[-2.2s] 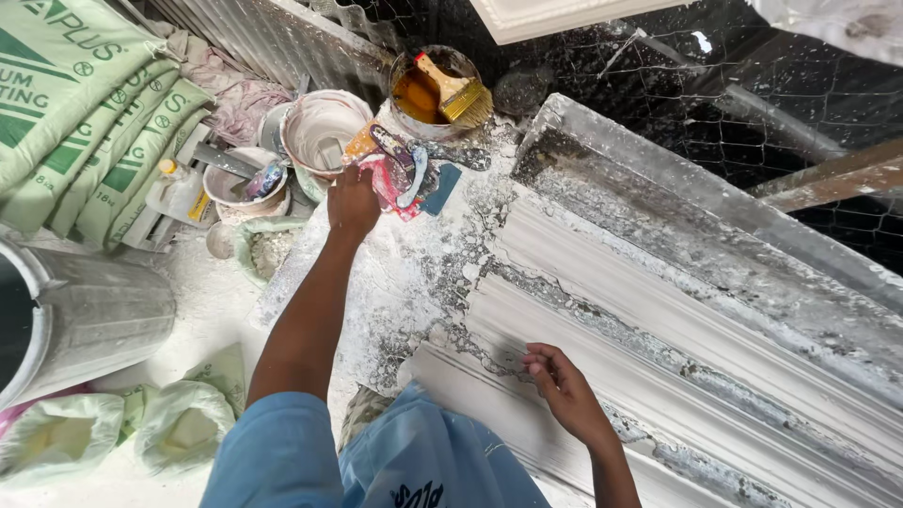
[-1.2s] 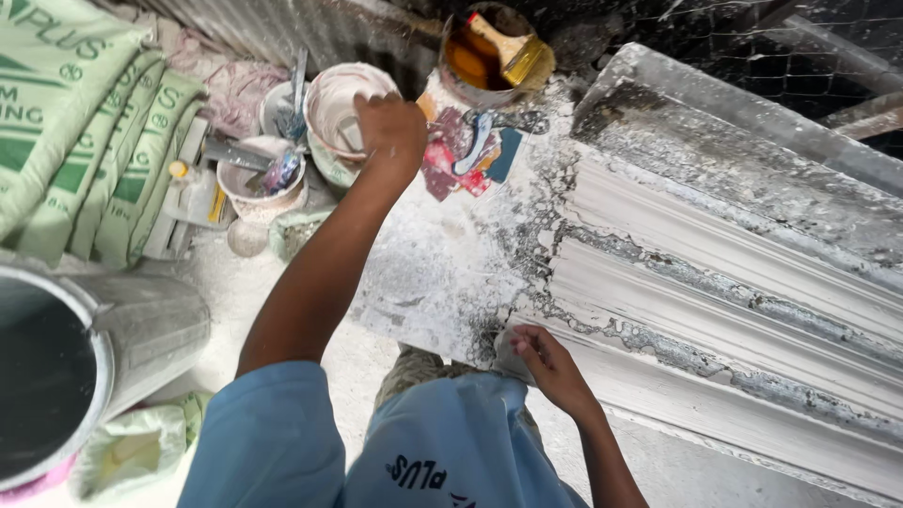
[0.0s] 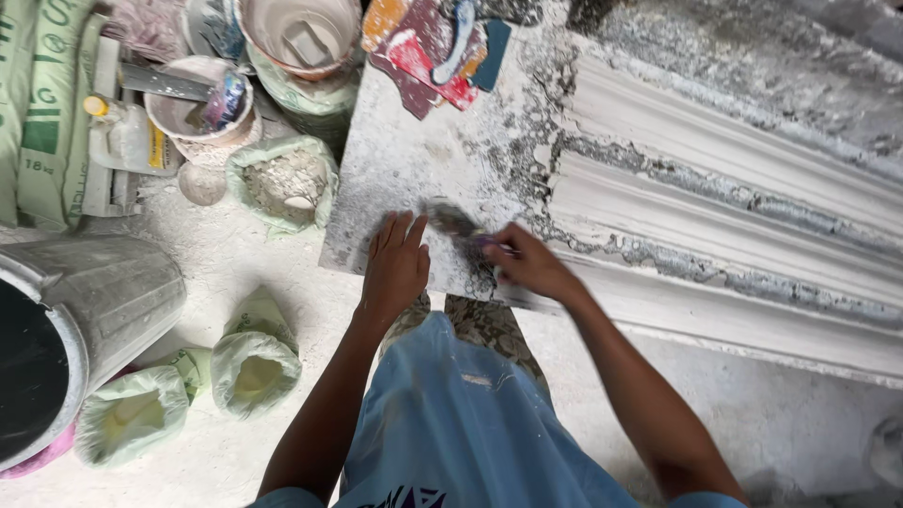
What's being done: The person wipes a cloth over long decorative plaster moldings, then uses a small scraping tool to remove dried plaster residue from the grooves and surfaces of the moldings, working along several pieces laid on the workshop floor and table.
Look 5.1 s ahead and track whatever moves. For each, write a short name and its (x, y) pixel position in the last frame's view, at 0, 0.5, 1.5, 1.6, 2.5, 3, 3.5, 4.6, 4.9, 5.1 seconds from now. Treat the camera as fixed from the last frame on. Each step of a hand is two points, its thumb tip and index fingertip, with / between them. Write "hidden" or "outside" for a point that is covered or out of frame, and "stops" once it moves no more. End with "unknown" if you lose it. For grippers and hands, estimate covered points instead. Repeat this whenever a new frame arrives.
purple-handled metal scraper: (473, 236) (575, 354) (649, 398) (652, 400) (647, 416) (622, 395) (637, 384) (681, 340) (605, 295) (599, 319)
left hand: (424, 248)/(422, 217) (504, 330)/(493, 334) (505, 419)/(497, 403) (504, 417)/(497, 408) unknown
right hand: (486, 247)/(494, 248) (576, 363)/(576, 362) (632, 380)/(627, 377) (627, 380)/(624, 377) (607, 390)/(610, 388) (605, 409)/(610, 402) (622, 402)/(624, 396) (669, 357)/(680, 342) (620, 320)/(613, 291) (615, 339)/(605, 311)

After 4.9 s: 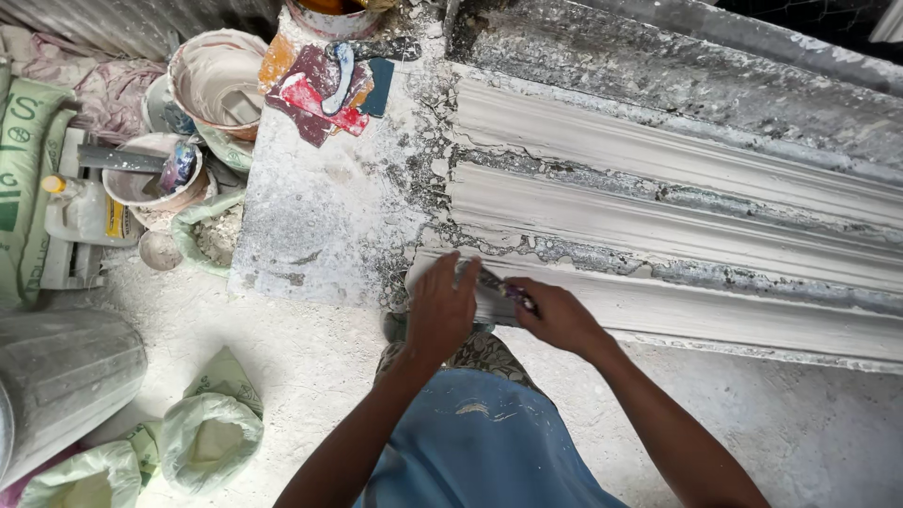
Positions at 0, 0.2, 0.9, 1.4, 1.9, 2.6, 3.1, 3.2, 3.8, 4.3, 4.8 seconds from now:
purple-handled metal scraper: (505, 289) (499, 313) (613, 280) (604, 267) (544, 263) (562, 265) (518, 256) (475, 251) (461, 245) (403, 229) (228, 215)
left hand: (469, 292)/(472, 263) (482, 319)/(482, 294) (592, 295)/(589, 276) (585, 287)/(581, 282) (535, 281)/(530, 275) (537, 277)/(530, 269) (488, 267)/(482, 258) (458, 265)/(454, 257) (436, 256)/(434, 249) (405, 245)/(388, 241) (239, 213)/(238, 215)
right hand: (519, 312)/(511, 284) (512, 330)/(501, 303) (628, 296)/(614, 277) (622, 274)/(606, 260) (569, 275)/(555, 259) (571, 274)/(556, 258) (523, 263)/(511, 247) (494, 261)/(483, 245) (474, 254)/(465, 239) (425, 259)/(409, 223) (409, 248)/(401, 234)

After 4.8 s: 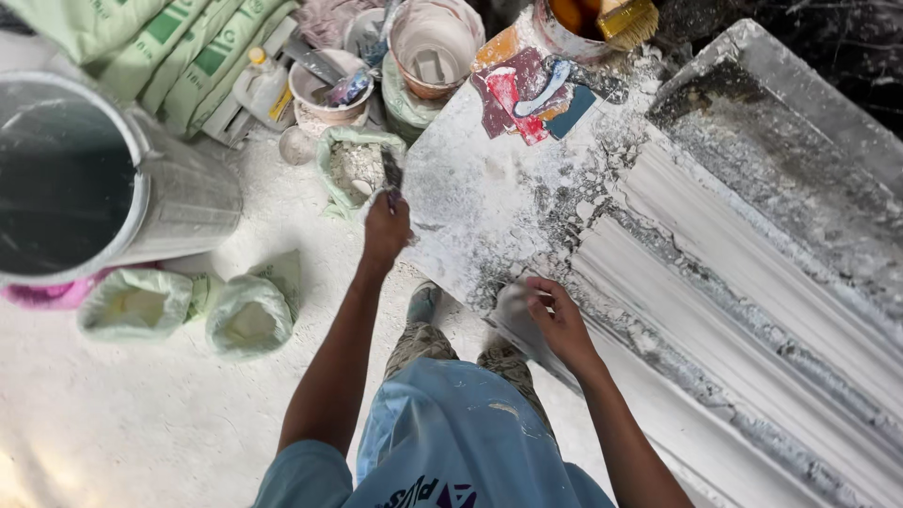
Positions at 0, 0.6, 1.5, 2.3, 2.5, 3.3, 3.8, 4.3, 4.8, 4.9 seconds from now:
purple-handled metal scraper: (394, 188) (475, 244) (592, 318) (673, 395) (662, 387) (700, 428) (673, 401) (697, 418) (765, 465) (737, 442)
left hand: (404, 192)/(400, 191) (465, 264)/(472, 236) (581, 296)/(600, 312) (660, 380)/(667, 380) (650, 372)/(662, 374) (682, 416)/(686, 416) (662, 384)/(682, 396) (686, 405)/(700, 410) (755, 458)/(754, 453) (730, 431)/(738, 434)
right hand: (530, 302)/(527, 284) (570, 403)/(575, 387) outside outside outside outside outside outside outside outside

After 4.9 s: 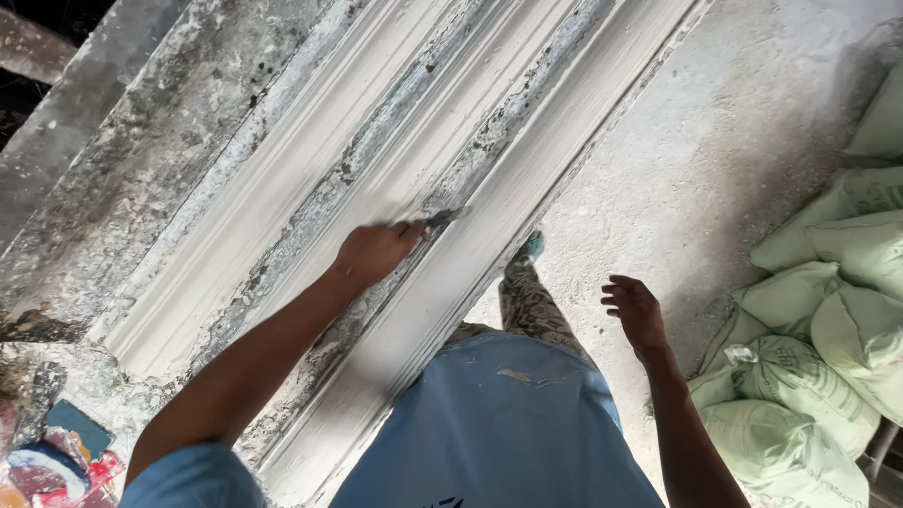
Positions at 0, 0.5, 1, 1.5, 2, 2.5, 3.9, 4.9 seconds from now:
purple-handled metal scraper: (429, 223) (519, 94) (483, 161) (518, 124) (530, 108) outside outside outside
left hand: (415, 234)/(422, 219) (496, 108)/(504, 97) (462, 185)/(476, 156) (509, 137)/(513, 114) (520, 122)/(526, 104) (613, 10)/(606, 10) outside outside
right hand: (613, 288)/(608, 277) (638, 138)/(640, 116) (620, 112)/(651, 66) (624, 110)/(656, 64) (629, 107)/(662, 61) (639, 104)/(663, 61) outside outside

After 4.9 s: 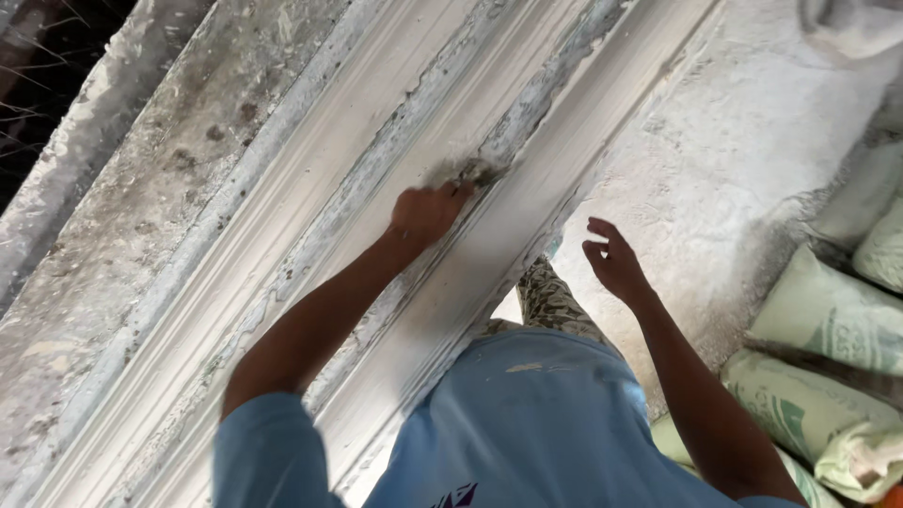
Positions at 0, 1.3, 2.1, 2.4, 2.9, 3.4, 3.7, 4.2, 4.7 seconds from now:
purple-handled metal scraper: (470, 179) (598, 24) outside outside outside outside outside outside outside
left hand: (451, 206)/(467, 180) (563, 64)/(580, 33) (588, 2)/outside outside outside outside outside outside outside
right hand: (586, 243)/(591, 217) (683, 123)/(679, 109) (752, 18)/(738, 12) (762, 5)/(746, 0) (773, 5)/(756, 1) outside outside outside outside

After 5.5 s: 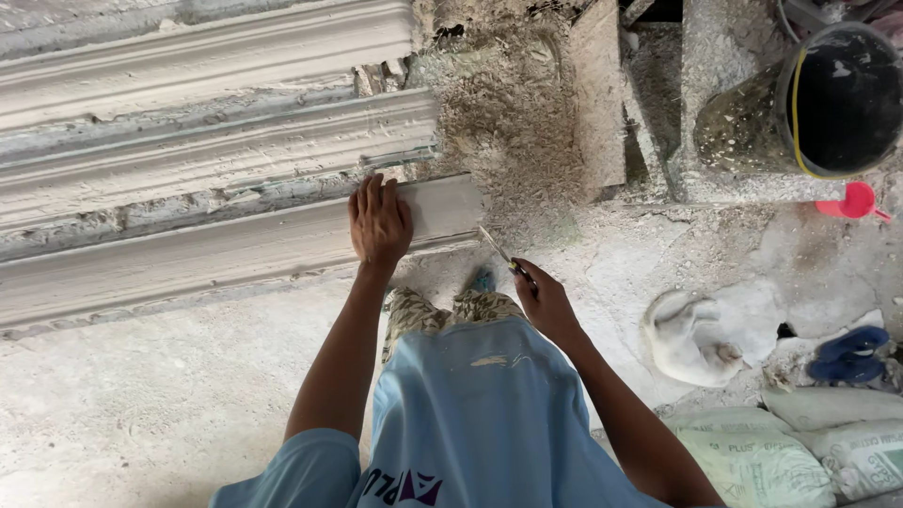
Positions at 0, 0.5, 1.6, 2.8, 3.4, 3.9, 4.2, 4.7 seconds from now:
purple-handled metal scraper: (509, 261) (502, 245) (508, 218) (506, 185) (469, 149) (467, 128) (466, 118) (481, 109)
right hand: (514, 278)/(514, 261) (513, 266)/(513, 251) (509, 233)/(509, 224) (513, 203)/(513, 193) (476, 165)/(477, 162) (479, 143)/(481, 146) (480, 131)/(481, 139) (488, 127)/(480, 136)

